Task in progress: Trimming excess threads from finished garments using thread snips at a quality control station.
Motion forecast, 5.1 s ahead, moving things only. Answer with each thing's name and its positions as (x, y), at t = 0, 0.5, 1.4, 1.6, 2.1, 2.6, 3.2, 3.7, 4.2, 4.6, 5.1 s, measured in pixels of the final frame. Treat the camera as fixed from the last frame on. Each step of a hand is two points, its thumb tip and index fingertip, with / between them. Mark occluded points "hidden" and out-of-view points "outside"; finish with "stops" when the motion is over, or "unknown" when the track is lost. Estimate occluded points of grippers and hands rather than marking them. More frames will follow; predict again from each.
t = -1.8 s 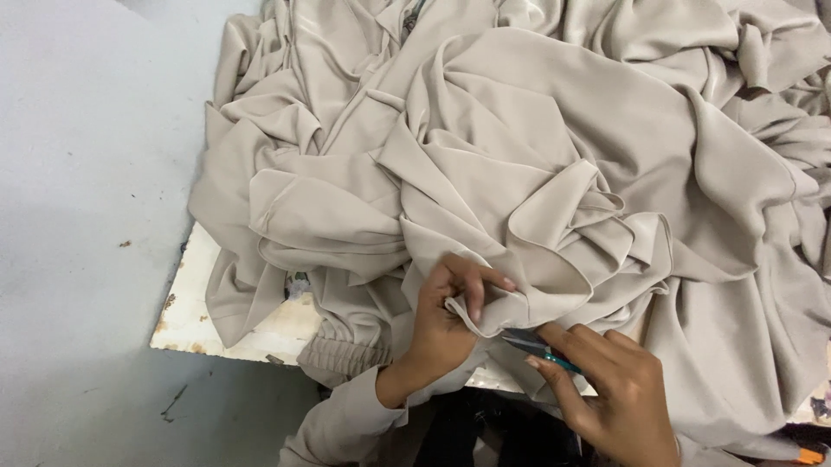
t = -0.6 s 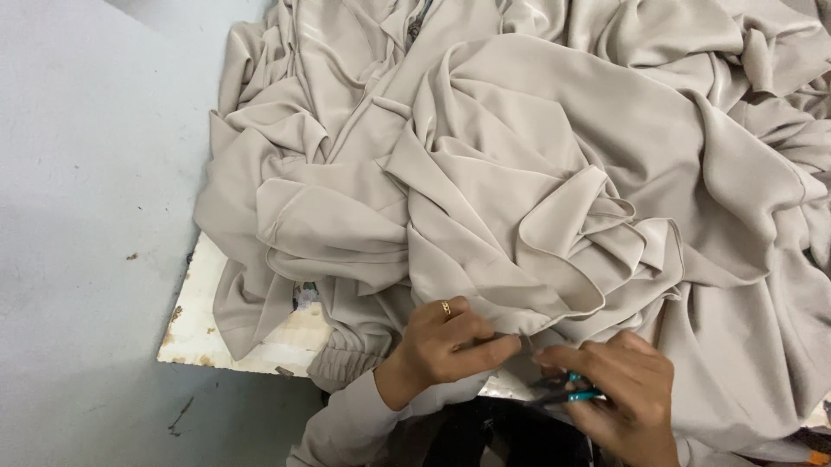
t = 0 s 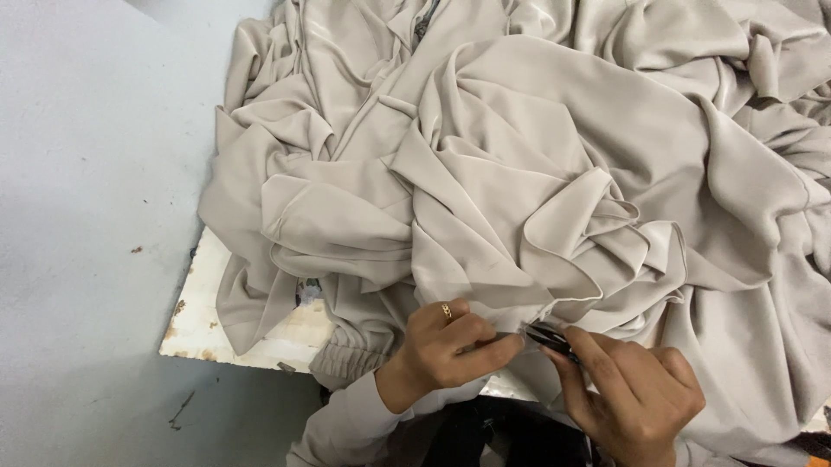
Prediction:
teal thread snips: (552, 340) (580, 327) (574, 332) (573, 333) (596, 344) (579, 343) (566, 342) (567, 344) (561, 342) (553, 341) (704, 300)
beige garment with elastic waistband: (551, 227) (551, 230) (567, 231) (569, 233) (564, 232) (568, 230) (567, 232) (566, 232) (569, 230) (565, 231) (564, 251)
left hand: (495, 312)/(517, 342) (515, 335)/(513, 319) (526, 321)/(518, 270) (528, 323)/(522, 271) (513, 317)/(519, 264) (520, 325)/(522, 255) (516, 328)/(517, 253) (520, 328)/(517, 250) (531, 334)/(522, 254) (525, 333)/(516, 251) (496, 346)/(496, 327)
right hand: (549, 340)/(572, 326) (560, 319)/(562, 297) (567, 327)/(574, 321) (562, 328)/(573, 319) (580, 338)/(566, 328) (576, 339)/(582, 325) (575, 345)/(584, 329) (580, 348)/(586, 336) (572, 348)/(582, 331) (568, 348)/(574, 333) (681, 259)/(671, 262)

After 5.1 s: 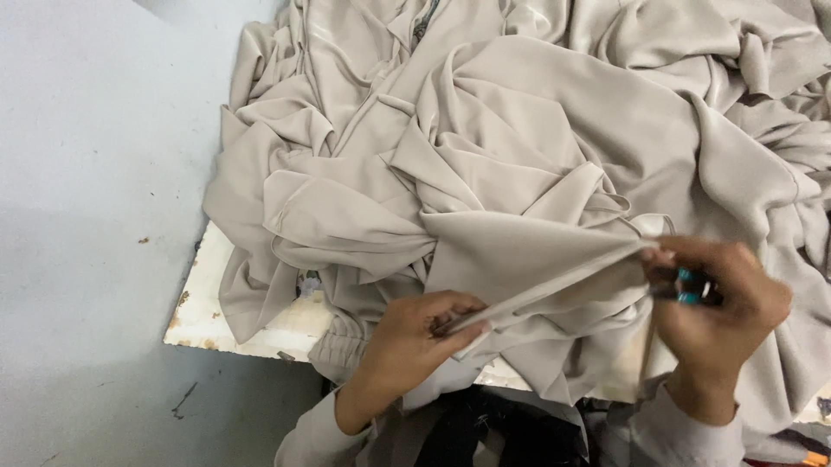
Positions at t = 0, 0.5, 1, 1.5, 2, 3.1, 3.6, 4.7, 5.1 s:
teal thread snips: (686, 285) (703, 168) (599, 288) (534, 322) (615, 301) (588, 242) (577, 219) (661, 164) (549, 282)
beige garment with elastic waistband: (552, 240) (559, 226) (550, 244) (544, 246) (537, 252) (565, 270) (510, 291) (501, 237) (474, 296)
left hand: (487, 332)/(487, 314) (482, 301)/(494, 317) (378, 225)/(409, 206) (382, 238)/(412, 233) (262, 212)/(285, 188) (471, 291)/(498, 275) (348, 356)/(367, 309) (338, 58)/(343, 109) (361, 201)/(371, 216)
right hand: (664, 247)/(655, 249) (672, 133)/(736, 74) (555, 287)/(560, 257) (498, 327)/(521, 282) (588, 301)/(584, 281) outside/(519, 448) (560, 226)/(593, 170) (683, 123)/(686, 120) (540, 292)/(541, 259)

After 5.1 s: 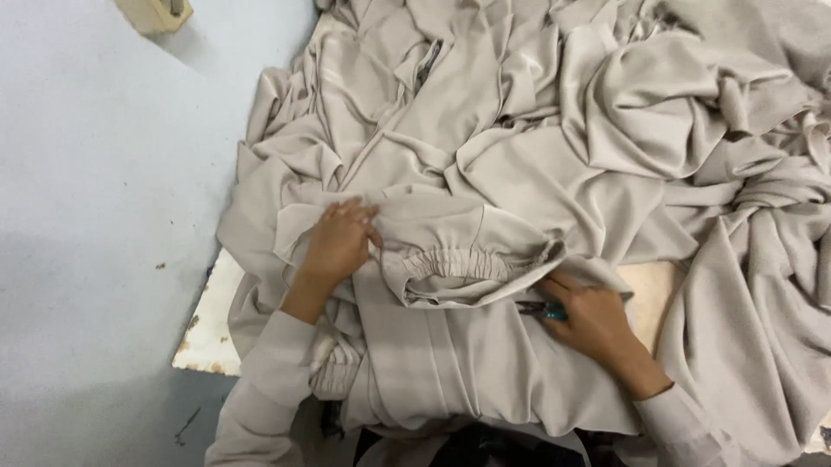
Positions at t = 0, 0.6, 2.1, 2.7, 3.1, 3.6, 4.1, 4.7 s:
teal thread snips: (547, 310) (561, 317) (540, 305) (505, 297) (503, 290) (507, 289) stops
beige garment with elastic waistband: (474, 324) (474, 318) (452, 327) stops
left hand: (365, 232)/(375, 246) (441, 265)/(453, 235) (432, 270)/(440, 279) (429, 265)/(440, 284) (428, 265)/(443, 284) (432, 265)/(445, 284) (434, 263)/(444, 284) (438, 262)/(451, 284)
right hand: (538, 320)/(539, 288) (553, 323)/(541, 286) (520, 302)/(504, 290) (485, 297)/(498, 290) (485, 292)/(494, 286) (489, 291)/(494, 286) stops

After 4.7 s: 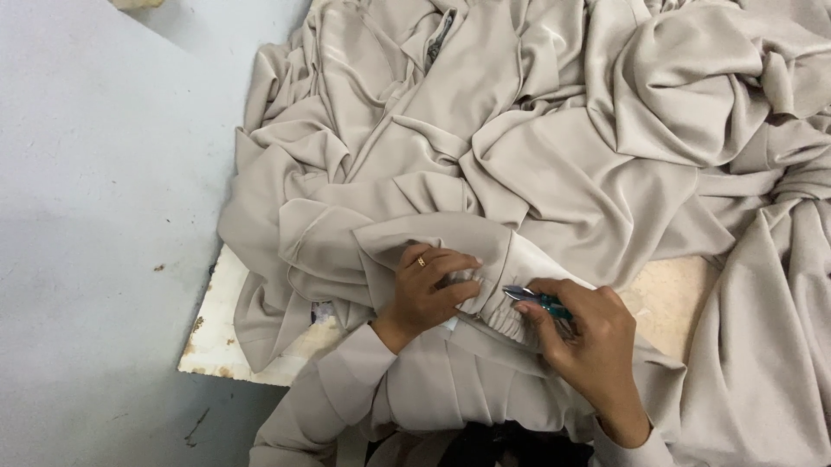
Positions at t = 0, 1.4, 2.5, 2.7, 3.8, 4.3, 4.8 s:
teal thread snips: (543, 301) (503, 326) hidden hidden (552, 321) (543, 321) (533, 315)
left hand: (461, 266)/(475, 290) (479, 291)/(465, 280) (478, 280)/(468, 271) (475, 278)/(469, 271) (468, 265)/(489, 283) (459, 264)/(489, 283) (468, 262)/(490, 285)
right hand: (522, 300)/(528, 293) (483, 329)/(506, 306) (505, 303)/(485, 300) (511, 302)/(493, 301) (547, 326)/(550, 310) (533, 324)/(538, 314) (533, 312)/(545, 312)

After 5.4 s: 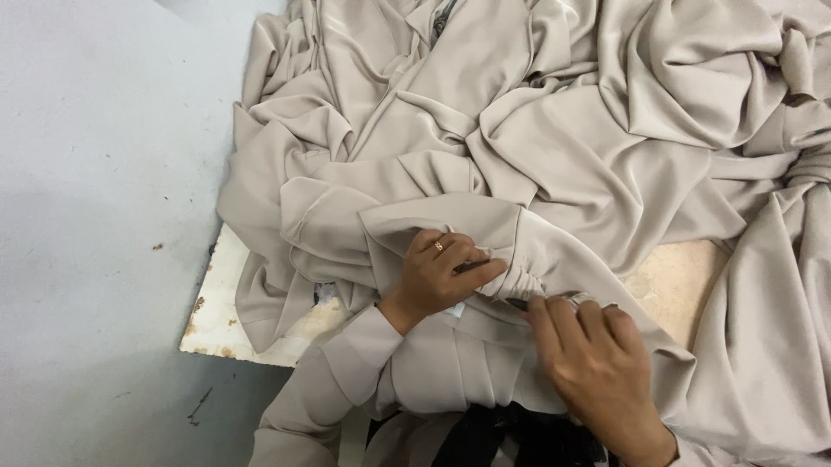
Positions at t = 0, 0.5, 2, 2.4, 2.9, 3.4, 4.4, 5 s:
teal thread snips: (523, 305) (618, 281) (557, 286) (578, 284) (556, 280) (557, 274) (580, 288) (582, 271)
beige garment with elastic waistband: (490, 324) (505, 331) (498, 330) stops
left hand: (479, 243)/(499, 267) (519, 293)/(520, 283) (495, 261)/(514, 257) (505, 259)/(516, 261) (498, 249)/(508, 251) (503, 256)/(513, 255) (500, 251)/(518, 250) (489, 256)/(521, 258)
right hand: (542, 299)/(544, 311) (574, 283)/(585, 248) (537, 282)/(530, 258) (554, 290)/(545, 292) (537, 286)/(545, 266) (540, 275)/(544, 261) (542, 280)/(554, 257) (553, 273)/(561, 265)

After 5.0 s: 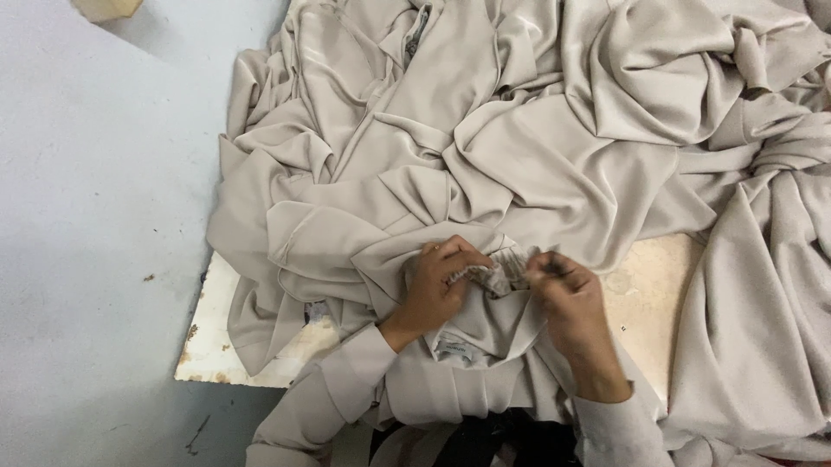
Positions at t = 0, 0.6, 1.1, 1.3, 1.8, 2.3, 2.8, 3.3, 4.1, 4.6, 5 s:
teal thread snips: (556, 271) (527, 274) (528, 268) (532, 275) (531, 274) (520, 277) (515, 291) (549, 302) (550, 290) (536, 276) (528, 275)
left hand: (466, 264)/(495, 263) (476, 258)/(487, 257) (477, 257)/(487, 256) (477, 256)/(488, 253) (478, 255)/(489, 252) (475, 255)/(483, 249) (480, 258)/(487, 248) (471, 247)/(477, 239) (472, 251)/(477, 238) (469, 251)/(475, 246) (472, 249)/(477, 238)
right hand: (528, 275)/(535, 267) (509, 282)/(515, 260) (513, 271)/(516, 257) (516, 278)/(519, 261) (515, 274)/(519, 262) (532, 274)/(531, 269) (514, 281)/(515, 264) (520, 292)/(520, 292) (505, 289)/(510, 283) (531, 277)/(542, 269) (519, 276)/(529, 264)

